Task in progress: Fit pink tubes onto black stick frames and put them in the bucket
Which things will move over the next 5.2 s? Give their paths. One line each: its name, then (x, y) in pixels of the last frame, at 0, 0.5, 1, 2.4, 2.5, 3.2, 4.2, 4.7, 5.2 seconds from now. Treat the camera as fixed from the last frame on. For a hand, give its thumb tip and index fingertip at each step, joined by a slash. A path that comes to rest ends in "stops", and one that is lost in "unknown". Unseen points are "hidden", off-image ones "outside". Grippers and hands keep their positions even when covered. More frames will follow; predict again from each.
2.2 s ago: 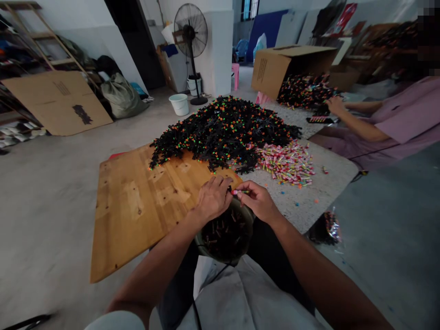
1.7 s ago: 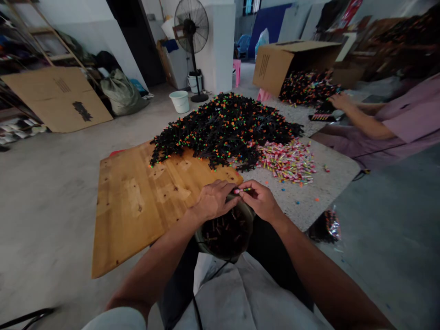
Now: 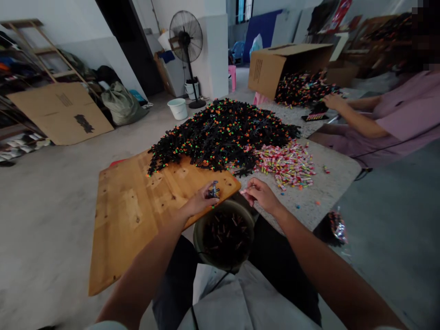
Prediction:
black stick frame: (213, 191) (223, 194) (224, 197) (226, 201) (226, 201) hidden (246, 187) (242, 191) (245, 196)
pink tube: hidden hidden hidden hidden hidden (272, 188) (261, 186) (256, 192) (255, 194)
left hand: (220, 200)/(217, 187) (229, 199)/(232, 194) (230, 199)/(234, 194) (233, 203)/(235, 208) (233, 203)/(236, 208) (234, 187)/(236, 188) (252, 189)/(255, 187) (248, 193)/(253, 192) (248, 197)/(254, 194)
right hand: (244, 191)/(248, 191) (235, 192)/(235, 191) (237, 194)/(238, 192) (234, 193)/(236, 195) (235, 193)/(237, 195) (268, 190)/(267, 191) (265, 184)/(262, 183) (256, 192)/(257, 192) (256, 193)/(255, 194)

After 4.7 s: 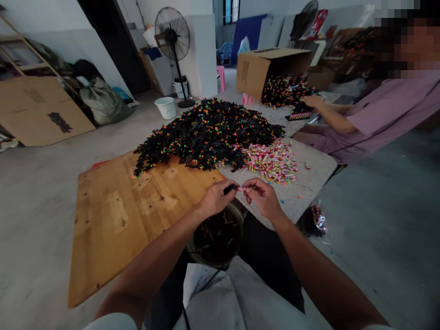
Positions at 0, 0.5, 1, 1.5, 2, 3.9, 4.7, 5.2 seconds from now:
black stick frame: (230, 189) (232, 193) (229, 196) (224, 220) hidden hidden hidden hidden
pink tube: (243, 189) (242, 191) (237, 191) (227, 216) hidden hidden hidden hidden
left hand: (235, 190)/(240, 189) (236, 194)/(241, 191) (236, 195)/(235, 198) (227, 218)/(224, 223) (238, 169)/(234, 169) unknown
right hand: (243, 188)/(244, 189) (243, 190)/(242, 190) (239, 191)/(236, 189) (239, 191)/(237, 194) (247, 178)/(246, 177) (239, 192)/(242, 198) (237, 193)/(241, 204) (238, 196)/(236, 201)

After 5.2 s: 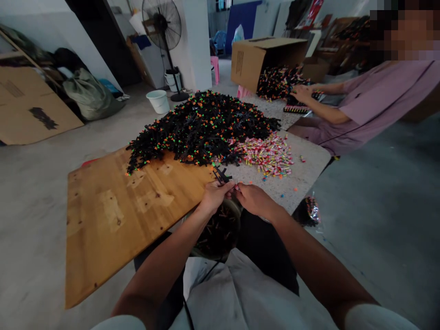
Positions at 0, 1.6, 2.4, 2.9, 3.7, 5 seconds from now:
black stick frame: hidden (232, 160) (222, 173) (221, 176) (216, 182) hidden
pink tube: hidden (253, 191) (244, 181) (242, 184) (237, 191) hidden
left hand: (237, 181)/(233, 189) (232, 164)/(231, 161) (234, 173)/(231, 174) (235, 173)/(231, 176) (233, 189)/(233, 181) (238, 165)/(242, 164)
right hand: (235, 191)/(233, 196) (252, 191)/(253, 194) (246, 183)/(246, 184) (245, 189)/(244, 186) (241, 193)/(240, 193) (254, 175)/(253, 176)

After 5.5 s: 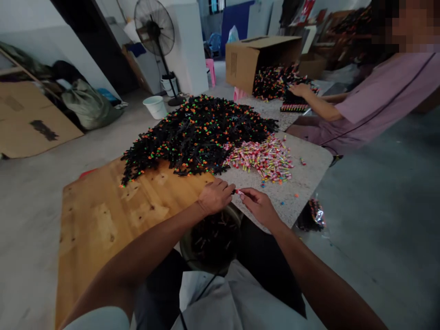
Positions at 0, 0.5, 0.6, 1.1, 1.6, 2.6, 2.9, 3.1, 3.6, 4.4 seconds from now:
black stick frame: (233, 192) (227, 201) (226, 201) (226, 204) (221, 216) hidden hidden hidden hidden hidden
pink tube: (240, 193) (234, 200) (234, 201) (233, 205) (230, 216) hidden hidden hidden hidden hidden
black stick frame: hidden hidden hidden hidden hidden hidden (210, 180) (211, 186) (210, 191) (208, 195)
pink tube: hidden hidden hidden hidden hidden hidden (242, 172) (224, 180) (222, 187) (223, 192)
left hand: (230, 194)/(232, 190) (226, 206)/(225, 200) (226, 207)/(224, 201) (226, 210)/(225, 202) (226, 221)/(228, 208) (216, 169)/(215, 168) (214, 171)/(211, 174) (216, 182)/(219, 183) (216, 193)/(223, 190) (213, 197)/(220, 194)
right hand: (240, 195)/(237, 193) (234, 202)/(232, 204) (234, 203)/(232, 204) (233, 205)/(230, 205) (229, 218)/(228, 222) (247, 169)/(250, 171) (240, 173)/(241, 175) (224, 181)/(225, 182) (222, 186)/(223, 187) (224, 192)/(222, 191)

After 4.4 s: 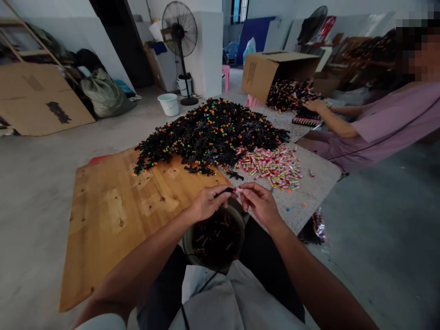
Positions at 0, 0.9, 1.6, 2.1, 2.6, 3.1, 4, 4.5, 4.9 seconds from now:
black stick frame: (225, 192) (226, 197) (224, 201) (226, 208) hidden hidden hidden hidden hidden
pink tube: (240, 191) (239, 195) (235, 199) (234, 206) hidden hidden hidden hidden hidden
black stick frame: (234, 175) (234, 175) (234, 175) (234, 175) (234, 175) (240, 175) (240, 187) (239, 193) hidden
pink tube: hidden hidden hidden hidden hidden (260, 181) (250, 187) (246, 190) hidden
left hand: (231, 193)/(236, 193) (232, 200)/(235, 205) (230, 204)/(230, 211) (234, 212)/(234, 218) (234, 192)/(237, 192) (239, 179)/(241, 177) (243, 191)/(246, 194) (243, 197)/(242, 204) (217, 194)/(219, 197)
right hand: (242, 190)/(238, 190) (240, 194)/(238, 196) (236, 200)/(234, 201) (235, 203)/(233, 205) (260, 178)/(255, 175) (257, 183)/(256, 183) (252, 187)/(247, 188) (249, 187)/(245, 191) (254, 184)/(249, 184)

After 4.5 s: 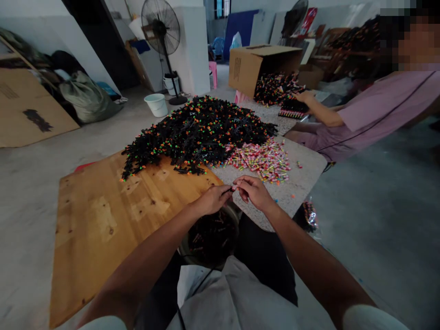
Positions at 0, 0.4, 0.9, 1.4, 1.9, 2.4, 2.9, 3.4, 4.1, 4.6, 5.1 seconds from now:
black stick frame: hidden hidden (201, 175) (201, 176) (210, 181) (211, 181) (210, 182) (204, 182) (204, 191) hidden hidden
pink tube: hidden hidden hidden hidden (224, 181) (224, 184) (223, 186) (223, 185) (221, 198) hidden hidden
left hand: (232, 194)/(232, 200) (208, 193)/(211, 196) (198, 179)/(201, 174) (207, 182)/(203, 178) (208, 169)/(206, 172) (210, 171)/(207, 174) (209, 174)/(207, 177) (218, 181)/(218, 178) (219, 192)/(217, 188) (207, 214)/(207, 208) unknown
right hand: (237, 184)/(234, 188) (244, 180)/(240, 180) (243, 172)/(242, 168) (250, 175)/(248, 171) (224, 184)/(224, 183) (224, 186)/(223, 185) (225, 191)/(221, 187) (225, 188)/(225, 187) (222, 201)/(221, 200) (256, 172)/(255, 172) (254, 175)/(257, 172)

